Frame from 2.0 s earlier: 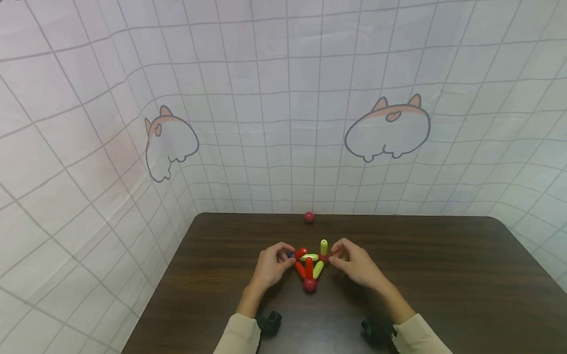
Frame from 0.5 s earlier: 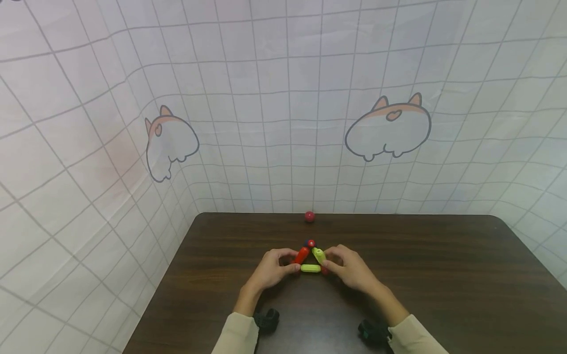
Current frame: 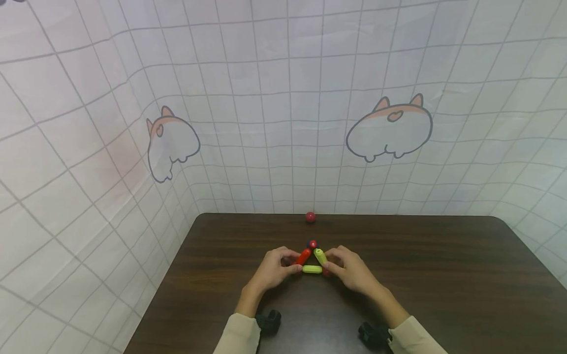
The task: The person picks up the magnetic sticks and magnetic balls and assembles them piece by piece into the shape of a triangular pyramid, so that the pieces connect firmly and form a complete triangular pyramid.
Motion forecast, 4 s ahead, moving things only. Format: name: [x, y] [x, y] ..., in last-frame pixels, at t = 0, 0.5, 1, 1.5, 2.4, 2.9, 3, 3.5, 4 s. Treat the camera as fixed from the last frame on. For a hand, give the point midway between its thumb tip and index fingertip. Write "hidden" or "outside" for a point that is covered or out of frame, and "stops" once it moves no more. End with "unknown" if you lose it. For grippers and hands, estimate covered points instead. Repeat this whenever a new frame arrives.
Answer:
red magnetic ball: [310, 217] [310, 217] [310, 217] [310, 217] [310, 217] [310, 217] [310, 217] [309, 219] [324, 228]
right hand: [320, 259] [320, 259] [319, 258] [323, 255] [319, 224] [310, 216] [309, 216] [306, 221] [318, 230]

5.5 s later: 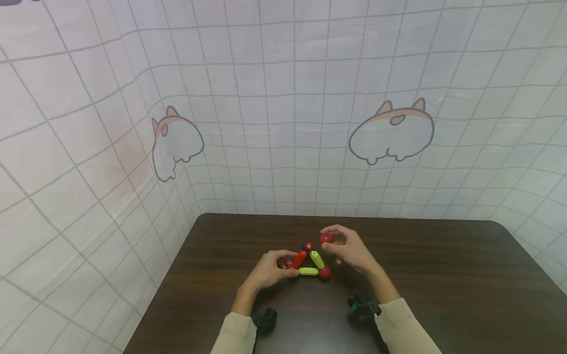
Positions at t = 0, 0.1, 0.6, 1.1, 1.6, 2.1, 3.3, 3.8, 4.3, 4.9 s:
red magnetic ball: [326, 239] [324, 239] [312, 245] [312, 246] [309, 246] [308, 246] [308, 245] [309, 242] [310, 240] [311, 237]
right hand: [319, 237] [317, 237] [308, 243] [306, 244] [305, 243] [305, 244] [309, 244] [321, 256] stops

